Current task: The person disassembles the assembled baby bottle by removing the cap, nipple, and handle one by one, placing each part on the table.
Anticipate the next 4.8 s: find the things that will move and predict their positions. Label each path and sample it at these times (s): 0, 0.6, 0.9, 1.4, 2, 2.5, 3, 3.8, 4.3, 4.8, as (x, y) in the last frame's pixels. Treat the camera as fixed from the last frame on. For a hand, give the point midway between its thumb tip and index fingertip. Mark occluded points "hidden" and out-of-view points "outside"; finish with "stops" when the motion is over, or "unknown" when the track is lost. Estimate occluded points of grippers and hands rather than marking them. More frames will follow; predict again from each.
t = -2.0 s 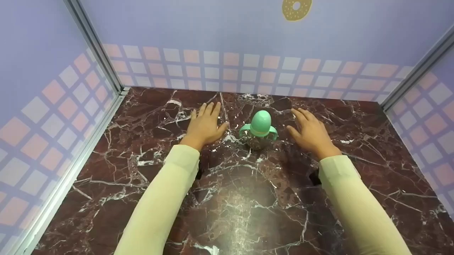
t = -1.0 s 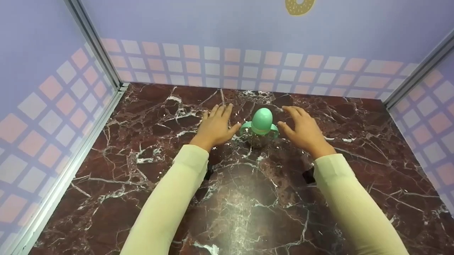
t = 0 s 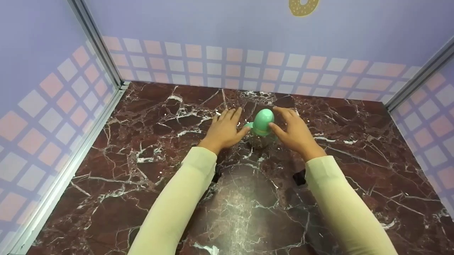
right hand: (269, 113) (265, 113) (262, 113) (260, 113) (258, 113) (257, 115) (258, 115) (253, 116) (251, 117) (249, 117)

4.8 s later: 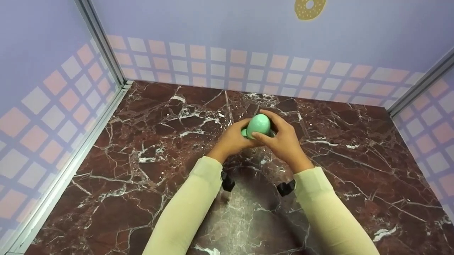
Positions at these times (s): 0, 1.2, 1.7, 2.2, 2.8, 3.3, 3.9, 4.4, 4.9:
mint green bottle cap: (259, 125) (260, 127) (261, 127) (261, 127) (263, 129) (264, 130) stops
left hand: (260, 129) (262, 132) (263, 133) (264, 134) (264, 137) (265, 137) (264, 140) (264, 143) (264, 144)
right hand: (253, 120) (251, 122) (252, 123) (253, 124) (254, 125) (255, 127) stops

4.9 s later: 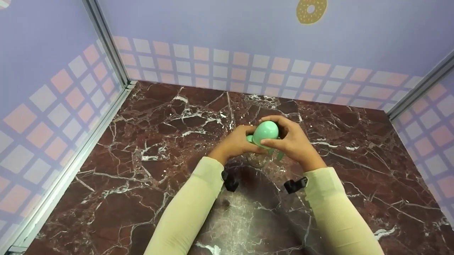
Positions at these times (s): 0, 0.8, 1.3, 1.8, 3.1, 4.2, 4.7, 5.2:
left hand: (265, 143) (265, 131) (265, 132) (263, 131) (266, 134) (266, 142) stops

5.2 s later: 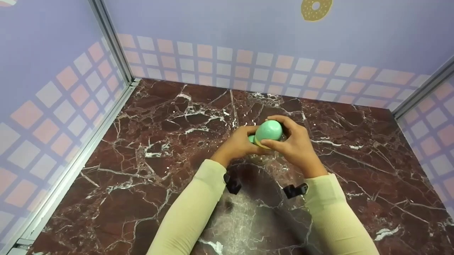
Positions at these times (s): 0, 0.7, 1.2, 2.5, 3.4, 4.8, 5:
mint green bottle cap: (269, 131) (271, 130) (272, 128) (280, 125) (284, 124) (286, 130) (286, 132)
left hand: (269, 141) (267, 142) (266, 141) (263, 140) (261, 139) stops
right hand: (261, 128) (264, 126) (266, 123) (276, 117) (282, 117) (283, 124) (283, 124)

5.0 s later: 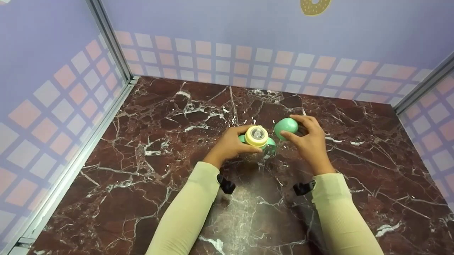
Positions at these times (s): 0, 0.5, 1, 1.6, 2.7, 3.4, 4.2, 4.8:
mint green bottle cap: (286, 128) (287, 129) (286, 132) (286, 136) (287, 142) (287, 144) stops
right hand: (283, 121) (284, 123) (283, 126) (284, 130) (286, 136) (286, 139) stops

